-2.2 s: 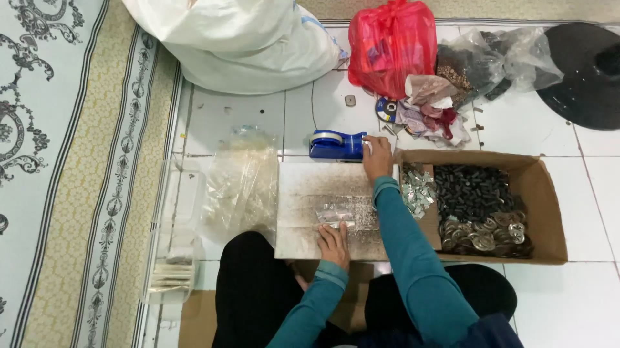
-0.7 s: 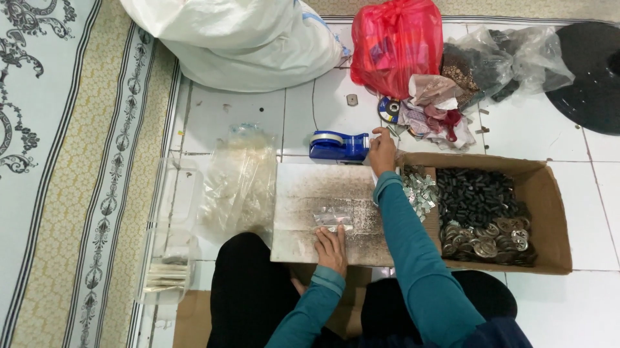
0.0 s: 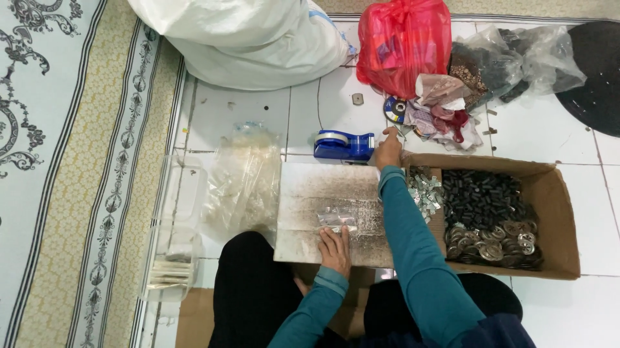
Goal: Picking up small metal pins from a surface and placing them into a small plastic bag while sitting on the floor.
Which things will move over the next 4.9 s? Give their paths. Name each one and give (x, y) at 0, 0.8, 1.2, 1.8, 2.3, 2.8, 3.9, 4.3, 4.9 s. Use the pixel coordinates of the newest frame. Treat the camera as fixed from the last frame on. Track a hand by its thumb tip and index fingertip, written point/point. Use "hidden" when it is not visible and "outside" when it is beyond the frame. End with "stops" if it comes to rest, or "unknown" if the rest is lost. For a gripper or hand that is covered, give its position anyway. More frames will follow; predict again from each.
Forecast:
small wrapped plastic packet of metal parts: (338, 219) (340, 216) (338, 217) (338, 214) (343, 216) (345, 219) (181, 231) (190, 244) (180, 254)
left hand: (341, 244)/(343, 226) (345, 241)/(346, 223) (348, 240)/(340, 229) (352, 241)/(343, 226) (350, 242)/(348, 224) (334, 228)/(330, 224) (153, 232)/(153, 232) (167, 251)/(167, 249) (260, 220)/(268, 214)
right hand: (382, 143)/(385, 133) (349, 216)/(345, 183) (341, 227)/(322, 201) (332, 228)/(319, 192) (346, 223)/(355, 187) (350, 234)/(353, 230) (174, 237)/(180, 236) (188, 250)/(190, 246) (261, 267)/(257, 265)

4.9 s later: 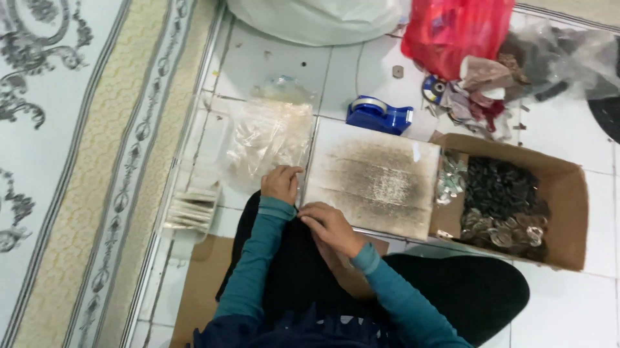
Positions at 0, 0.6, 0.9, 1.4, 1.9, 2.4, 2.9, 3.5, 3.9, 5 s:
flat silver metal strip: hidden hidden hidden hidden hidden (459, 208) (454, 211) (453, 213) (449, 213) (381, 162)
left hand: (295, 175)/(303, 171) (439, 213)/(448, 210) (444, 204)/(441, 203) (442, 202)/(437, 205) (456, 196)/(467, 196) (453, 194)/(459, 189) (454, 199)/(449, 198) (451, 201)/(448, 199) (454, 204)/(451, 202) (380, 157)/(376, 151)
right hand: (302, 218)/(297, 216) (503, 226)/(499, 220) (468, 213)/(465, 210) (451, 209)/(447, 213) (450, 213)/(448, 213) (469, 211)/(466, 212) (474, 210)/(472, 211) (466, 209)/(463, 212) (456, 215)/(461, 215) (389, 159)/(389, 154)

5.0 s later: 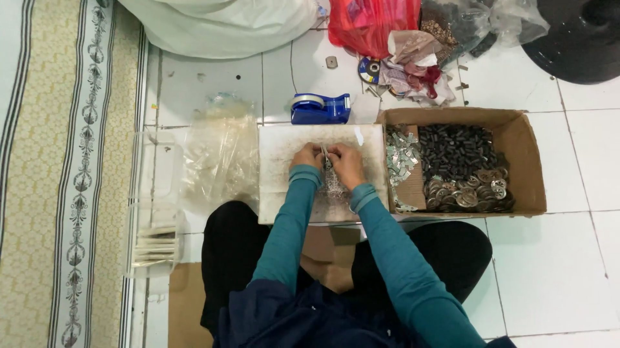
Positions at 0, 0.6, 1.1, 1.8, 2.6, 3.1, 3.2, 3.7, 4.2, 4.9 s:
flat silver metal strip: hidden hidden hidden hidden (415, 180) (394, 184) (380, 190) (327, 177) stops
left hand: (321, 155)/(317, 150) (399, 177)/(401, 175) (401, 187)/(397, 186) (402, 182)/(397, 185) (410, 180)/(408, 172) (395, 190)/(390, 185) (382, 191)/(377, 187) (321, 172)/(317, 170) (320, 169)/(314, 166) (404, 195)/(402, 198)
right hand: (328, 156)/(328, 150) (416, 186)/(415, 181) (408, 195)/(407, 199) (412, 186)/(407, 186) (421, 186)/(431, 172) (406, 182)/(410, 174) (391, 183)/(390, 179) (330, 172)/(332, 171) (330, 169)/(335, 169) (415, 198)/(416, 198)

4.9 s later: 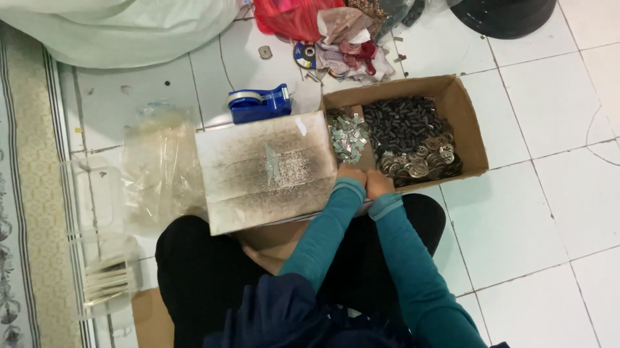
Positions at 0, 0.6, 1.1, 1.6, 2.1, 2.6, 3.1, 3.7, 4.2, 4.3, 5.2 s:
flat silver metal strip: hidden hidden hidden (351, 176) (276, 196) (274, 191) (273, 183) stops
left hand: (357, 180)/(355, 183) (353, 175)/(349, 180) (355, 162)/(354, 164) (343, 176)/(339, 173) (268, 195)/(262, 188) (268, 194)/(262, 185) (349, 174)/(349, 170) (346, 172)/(343, 175) (347, 171)/(343, 173) (347, 169)/(344, 173) (351, 148)/(356, 138)
right hand: (366, 181)/(368, 181) (364, 180)/(364, 186) (368, 176)/(364, 172) (372, 170)/(370, 157) (293, 196)/(293, 184) (283, 198)/(284, 191) (360, 174)/(360, 168) (357, 179)/(354, 183) (355, 178)/(354, 182) (357, 179)/(356, 183) (374, 170)/(373, 168)

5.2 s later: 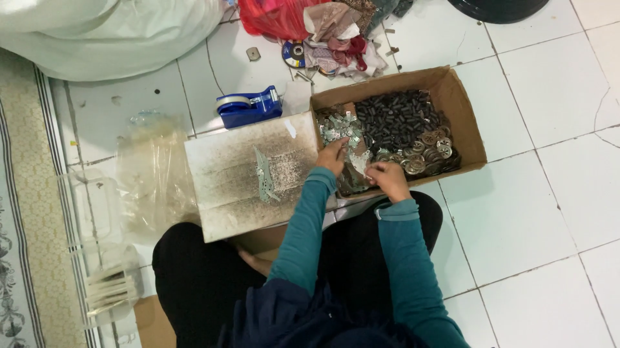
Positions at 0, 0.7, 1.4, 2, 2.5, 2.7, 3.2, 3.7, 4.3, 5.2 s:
flat silver metal strip: (358, 167) (351, 179) (352, 180) (295, 199) (271, 209) (271, 202) (266, 198) stops
left hand: (344, 151)/(348, 140) (348, 174)/(343, 172) (344, 181)/(343, 184) (284, 197)/(286, 199) (244, 217)/(245, 211) (246, 218)/(248, 211) (287, 199)/(291, 190) (346, 173)/(345, 174) (346, 175)/(342, 176) (351, 159)/(348, 157)
right hand: (368, 172)/(367, 170) (359, 178)/(357, 177) (354, 184)/(353, 180) (289, 207)/(289, 211) (261, 215)/(263, 217) (260, 213)/(265, 220) (323, 189)/(327, 188) (364, 187)/(366, 186) (363, 182)/(361, 187) (364, 163)/(360, 154)

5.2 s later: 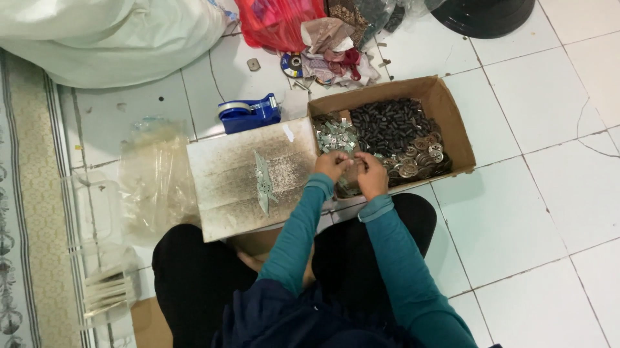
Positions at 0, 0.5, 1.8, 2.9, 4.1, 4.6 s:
flat silver metal strip: (351, 164) (309, 184) (249, 175) hidden hidden hidden
small empty clear plastic bag: hidden hidden hidden (118, 197) (217, 212) (234, 217)
left hand: (349, 161)/(345, 160) (309, 182)/(309, 180) (236, 165)/(234, 166) (153, 215)/(153, 213) (183, 216)/(177, 207) (236, 223)/(224, 202)
right hand: (361, 163)/(357, 155) (314, 178)/(313, 172) (250, 148)/(246, 143) (160, 211)/(133, 202) (248, 195)/(253, 199) (235, 203)/(241, 209)

